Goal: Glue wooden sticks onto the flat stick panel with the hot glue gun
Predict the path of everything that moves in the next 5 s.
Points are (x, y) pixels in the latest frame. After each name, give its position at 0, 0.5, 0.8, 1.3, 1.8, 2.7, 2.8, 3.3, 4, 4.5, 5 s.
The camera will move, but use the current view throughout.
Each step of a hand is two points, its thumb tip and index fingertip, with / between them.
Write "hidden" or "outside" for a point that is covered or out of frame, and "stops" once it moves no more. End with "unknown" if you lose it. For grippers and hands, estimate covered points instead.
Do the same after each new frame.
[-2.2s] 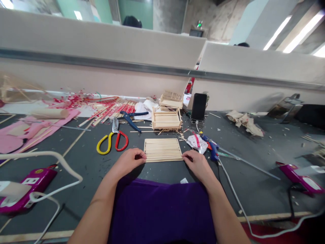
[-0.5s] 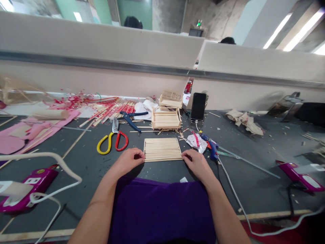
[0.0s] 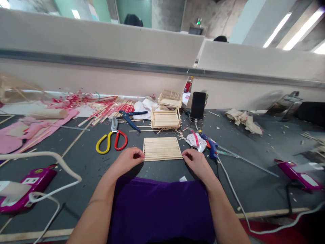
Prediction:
box-shaped wooden stick model: (166, 119) (166, 119) (166, 119) (166, 119) (166, 119) (166, 119) (166, 119) (166, 119) (169, 117) (176, 114) (175, 114)
single long wooden stick: (163, 158) (163, 158) (163, 158) (162, 158) (163, 158) (161, 162) (161, 164) (157, 170) stops
left hand: (143, 159)/(143, 159) (143, 159)/(144, 159) (143, 159)/(144, 159) (143, 159)/(143, 159) (143, 159)/(143, 159) (136, 146)/(138, 146) (133, 144)/(136, 144) (144, 134)/(144, 135) (157, 120)/(153, 116) (160, 120)/(160, 117) (148, 127)/(148, 130)
right hand: (186, 156)/(182, 157) (185, 157)/(181, 157) (184, 157)/(181, 157) (184, 157)/(181, 158) (184, 157)/(181, 158) (184, 159)/(181, 161) (183, 161)/(181, 163) (178, 161)/(175, 164) (178, 158)/(174, 162) (176, 162)/(172, 164) (177, 162)/(173, 165)

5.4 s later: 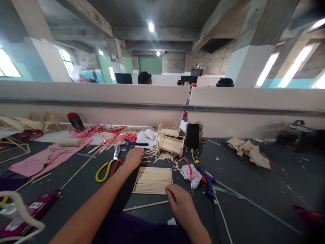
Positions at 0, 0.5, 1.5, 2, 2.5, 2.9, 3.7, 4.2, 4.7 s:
small bunch of wooden sticks: (147, 157) (159, 183) (152, 191) (154, 191) (154, 191) (153, 191) (154, 190) (154, 190) (141, 178)
left hand: (143, 154)/(145, 155) (153, 185)/(155, 188) (135, 189)/(135, 190) (135, 189)/(135, 191) (133, 189)/(136, 191) (134, 189)/(136, 191) (135, 190)/(136, 191) (134, 190)/(136, 191) (132, 175)/(136, 173)
right hand: (169, 191)/(164, 193) (173, 185)/(169, 184) (173, 189)/(169, 190) (176, 189)/(172, 188) (175, 190)/(172, 192) (175, 190)/(172, 193) (175, 191)/(172, 193) (174, 190)/(172, 193) (161, 182)/(160, 184)

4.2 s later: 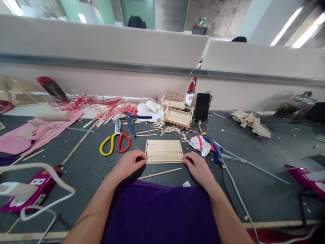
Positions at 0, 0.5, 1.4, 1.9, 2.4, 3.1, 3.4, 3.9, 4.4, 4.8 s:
small bunch of wooden sticks: (165, 161) (152, 150) (129, 145) (139, 152) (140, 152) (151, 162) stops
left hand: (145, 161)/(146, 162) (143, 148)/(145, 146) (130, 141)/(134, 140) (135, 143)/(138, 143) (138, 146)/(140, 145) (153, 160)/(154, 161) (154, 160)/(156, 161) (154, 160)/(157, 163) (153, 159)/(156, 161) (153, 157)/(156, 159)
right hand: (185, 159)/(183, 162) (173, 153)/(172, 155) (145, 137)/(145, 139) (144, 154)/(145, 164) (150, 169)/(149, 173) (156, 175)/(152, 178) (157, 169)/(152, 171) (158, 165)/(156, 164) (156, 171)/(152, 174) (153, 172)/(153, 177)

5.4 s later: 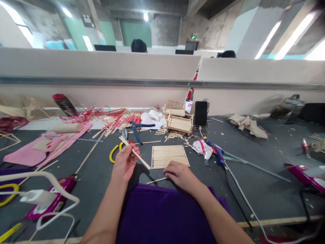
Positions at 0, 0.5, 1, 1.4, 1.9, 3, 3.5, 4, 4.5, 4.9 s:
single long wooden stick: (161, 180) (167, 170) (160, 166) (160, 167) hidden hidden hidden hidden hidden hidden
small bunch of wooden sticks: (135, 153) (156, 165) (160, 165) (161, 166) (158, 175) (168, 166) (169, 167) (170, 167) (171, 155) (143, 139)
left hand: (133, 145)/(134, 145) (156, 154)/(157, 154) (161, 159)/(164, 159) (162, 160)/(164, 159) (158, 156)/(159, 159) (169, 173)/(171, 177) (170, 175)/(171, 180) (172, 173)/(173, 176) (176, 157)/(176, 159) (147, 137)/(148, 137)
right hand: (167, 172)/(165, 175) (165, 158)/(167, 163) (161, 162)/(161, 164) (161, 165)/(161, 165) (160, 176)/(149, 173) (165, 165)/(165, 168) (165, 168)/(166, 172) (167, 163)/(168, 168) (173, 148)/(171, 152) (150, 136)/(149, 130)

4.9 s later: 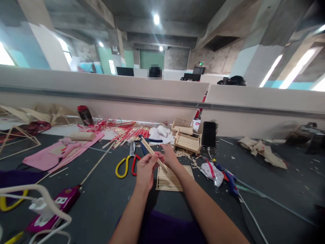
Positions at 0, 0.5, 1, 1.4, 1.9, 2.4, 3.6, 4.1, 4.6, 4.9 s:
blue-handled cutters: (147, 144) (145, 142) (150, 134) (182, 149) (191, 164) (192, 172) (196, 190) (198, 181) (198, 173) (200, 175)
small bunch of wooden sticks: (154, 155) (149, 155) (150, 155) (152, 156) (167, 159) (170, 168) (174, 192) (176, 173) (174, 165) (175, 166)
left hand: (158, 154)/(158, 153) (153, 153)/(153, 153) (154, 153)/(154, 153) (156, 157)/(157, 155) (165, 166)/(168, 161) (171, 171)/(174, 174) (173, 201)/(174, 203) (179, 178)/(180, 181) (168, 168)/(173, 164) (168, 170)/(174, 164)
right hand: (158, 152)/(158, 146) (144, 151)/(149, 145) (151, 137)/(152, 139) (184, 153)/(173, 148) (189, 181)/(192, 156) (194, 189)/(191, 160) (210, 204)/(195, 177) (203, 196)/(199, 171) (199, 190)/(200, 167) (200, 193)/(201, 171)

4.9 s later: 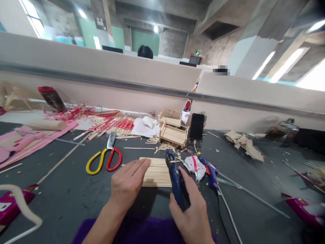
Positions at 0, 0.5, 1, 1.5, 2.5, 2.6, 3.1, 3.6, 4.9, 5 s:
blue-handled cutters: (176, 178) (182, 187) (185, 190) (184, 186) (194, 193) (193, 192) (193, 192) (192, 192) (184, 192) (184, 192)
small bunch of wooden sticks: (152, 164) (155, 170) (156, 174) (156, 174) (137, 143) (135, 136) (154, 180) (160, 183) (163, 180) (162, 180)
left hand: (143, 169)/(151, 161) (150, 173)/(157, 168) (153, 176)/(159, 172) (154, 176)/(159, 171) (140, 144)/(141, 146) (139, 141)/(143, 143) (160, 176)/(161, 174) (167, 186)/(169, 191) (166, 184)/(166, 191) (166, 184)/(165, 191)
right hand: (176, 194)/(180, 169) (176, 197)/(181, 179) (178, 195)/(180, 183) (178, 192)/(177, 189) (181, 199)/(183, 188) (181, 200)/(183, 188) (181, 198)/(184, 186) (181, 200)/(184, 184) (177, 201)/(180, 183) (177, 201)/(180, 183)

